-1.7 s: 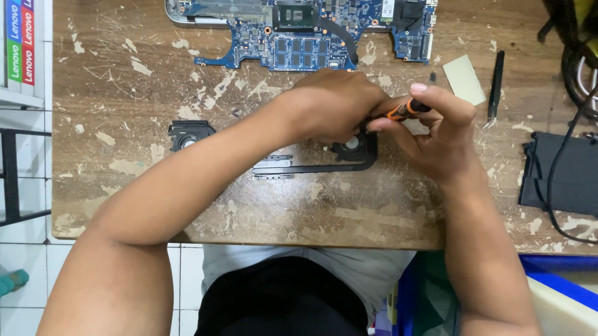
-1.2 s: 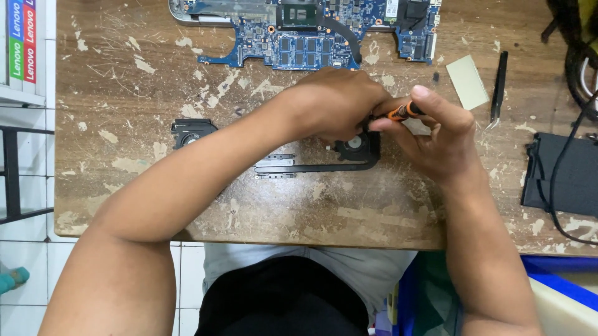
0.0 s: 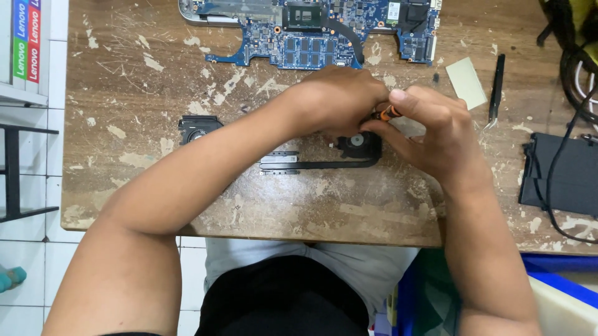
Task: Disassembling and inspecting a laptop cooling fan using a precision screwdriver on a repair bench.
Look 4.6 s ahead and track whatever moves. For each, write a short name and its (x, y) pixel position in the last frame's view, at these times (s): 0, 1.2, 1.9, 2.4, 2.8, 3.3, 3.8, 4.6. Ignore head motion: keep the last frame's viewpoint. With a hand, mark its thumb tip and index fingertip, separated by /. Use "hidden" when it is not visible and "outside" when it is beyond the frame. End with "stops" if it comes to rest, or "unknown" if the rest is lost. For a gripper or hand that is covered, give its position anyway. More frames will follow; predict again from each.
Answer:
right hand: (367, 126)/(398, 97) (378, 120)/(385, 87) (381, 119)/(385, 97) (376, 119)/(371, 88) (378, 118)/(369, 95) (369, 131)/(370, 83) (367, 127)/(374, 85) (371, 123)/(366, 94)

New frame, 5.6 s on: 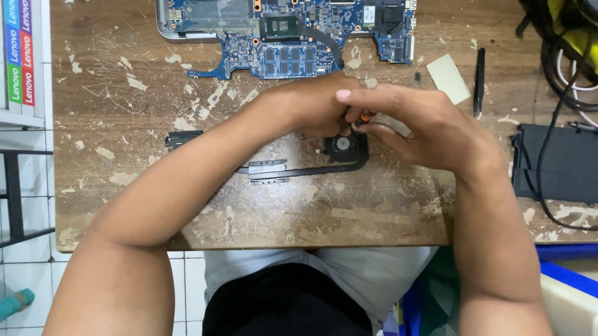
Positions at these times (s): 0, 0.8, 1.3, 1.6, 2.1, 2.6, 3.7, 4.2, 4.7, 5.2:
orange and black precision screwdriver: (363, 118) (367, 113) (397, 80) (421, 57) (431, 56) (452, 74) (383, 89) (360, 121) (353, 133) (350, 140)
laptop dual-fan heatsink assembly: (269, 173) (271, 173) (273, 173) (279, 180) (285, 198) (277, 190) (277, 190) (229, 177) stops
left hand: (334, 122)/(350, 129) (342, 123)/(351, 128) (343, 131)/(359, 122) (352, 138)/(357, 123) (354, 136)/(336, 136) (228, 88)/(216, 107) (316, 144)/(291, 128) (344, 176)/(334, 147) (344, 173)/(336, 139) (344, 173)/(340, 141)
right hand: (363, 130)/(347, 98) (359, 127)/(348, 94) (381, 90)/(408, 32) (400, 62)/(446, 0) (405, 57)/outside (428, 71)/(478, 24) (361, 97)/(395, 39) (345, 135)/(351, 90) (336, 152)/(352, 115) (336, 152)/(341, 130)

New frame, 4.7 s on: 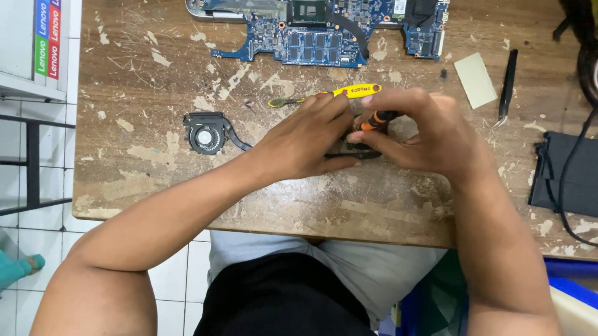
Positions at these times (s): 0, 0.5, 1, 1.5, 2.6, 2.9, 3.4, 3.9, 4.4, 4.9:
orange and black precision screwdriver: (373, 121) (369, 129) (369, 124) (368, 119) (359, 141) (360, 140) (363, 146) (366, 145) (361, 141) (373, 133)
left hand: (358, 164)/(353, 129) (358, 164)/(357, 131) (358, 162)/(345, 139) (358, 162)/(344, 142) (361, 162)/(361, 136) (361, 161)/(354, 142) (363, 160)/(354, 140) (359, 161)/(351, 140) (360, 161)/(348, 142) (358, 162)/(355, 135)
right hand: (353, 141)/(374, 103) (353, 141)/(362, 117) (348, 147)/(335, 128) (348, 144)/(335, 126) (359, 150)/(334, 127) (362, 149)/(338, 128) (363, 152)/(342, 138) (360, 155)/(344, 139) (362, 148)/(339, 135) (371, 145)/(355, 124)

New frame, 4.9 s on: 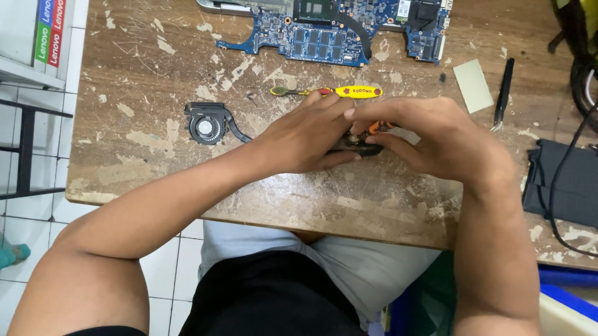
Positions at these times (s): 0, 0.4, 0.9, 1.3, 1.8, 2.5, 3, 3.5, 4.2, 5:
orange and black precision screwdriver: (373, 128) (373, 126) (373, 124) (372, 125) (368, 126) (418, 91) (426, 79) (417, 81) (407, 123) (397, 125)
laptop dual-fan heatsink assembly: (247, 139) (247, 139) (247, 139) (247, 139) (247, 139) (245, 138) (283, 152) (283, 152) (254, 141) (255, 142)
left hand: (356, 160)/(354, 132) (358, 160)/(356, 131) (358, 160)/(371, 118) (358, 160)/(363, 124) (359, 160)/(367, 120) (358, 145)/(352, 126) (335, 115)/(335, 115) (195, 85)/(205, 92) (362, 162)/(365, 137) (365, 156)/(365, 138)
right hand: (370, 140)/(356, 118) (376, 135)/(360, 115) (364, 145)/(359, 107) (370, 142)/(354, 111) (354, 148)/(351, 104) (384, 113)/(437, 37) (392, 91)/(454, 14) (388, 94)/(436, 22) (383, 141)/(408, 125) (374, 142)/(401, 126)

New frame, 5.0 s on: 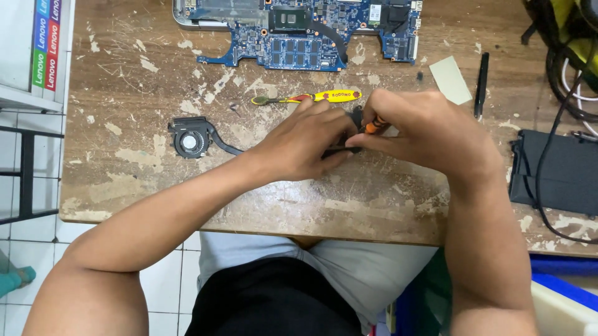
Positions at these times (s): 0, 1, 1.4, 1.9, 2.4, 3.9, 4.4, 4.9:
orange and black precision screwdriver: (375, 126) (351, 122) (351, 122) (350, 123) (350, 123) (345, 129) (362, 117) (364, 114)
laptop dual-fan heatsink assembly: (238, 152) (223, 143) stops
left hand: (350, 159)/(348, 140) (336, 139)/(341, 136) (339, 144)/(346, 132) (335, 143)/(344, 131) (336, 141)/(345, 130) (340, 142)/(344, 130) (339, 146)/(353, 124) (339, 146)/(343, 131)
right hand: (354, 144)/(379, 126) (345, 130)/(341, 112) (353, 134)/(351, 127) (356, 128)/(340, 128) (357, 128)/(337, 103) (351, 141)/(348, 118) (353, 134)/(356, 92) (349, 130)/(372, 109)

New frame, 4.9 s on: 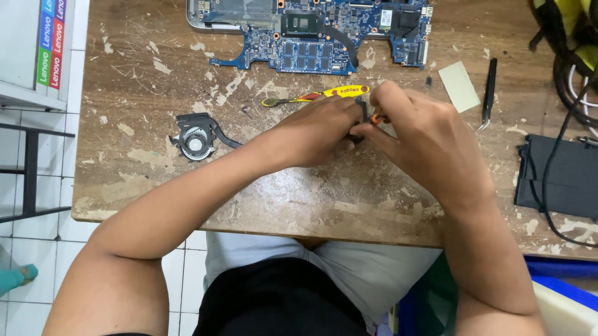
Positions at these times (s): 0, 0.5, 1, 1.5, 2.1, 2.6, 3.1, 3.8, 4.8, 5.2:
orange and black precision screwdriver: (377, 119) (367, 131) (375, 127) (370, 129) (364, 132) (370, 129) (368, 127) (375, 124) (425, 79) (432, 74)
laptop dual-fan heatsink assembly: (236, 145) (236, 144) (235, 144) (235, 144) (236, 144) (237, 144) (236, 144) (237, 144) (267, 159) (271, 156)
left hand: (349, 148)/(353, 134) (355, 144)/(358, 131) (354, 144)/(359, 127) (348, 145)/(350, 130) (348, 140)/(354, 131) (349, 142)/(357, 128) (349, 140)/(360, 128) (350, 144)/(359, 131) (356, 135)/(352, 138) (353, 122)/(351, 126)
right hand: (361, 134)/(386, 113) (352, 145)/(359, 122) (361, 138)/(376, 116) (390, 134)/(366, 132) (364, 150)/(361, 128) (371, 141)/(361, 117) (361, 145)/(352, 117) (367, 131)/(361, 113) (402, 76)/(439, 42) (408, 65)/(444, 35)

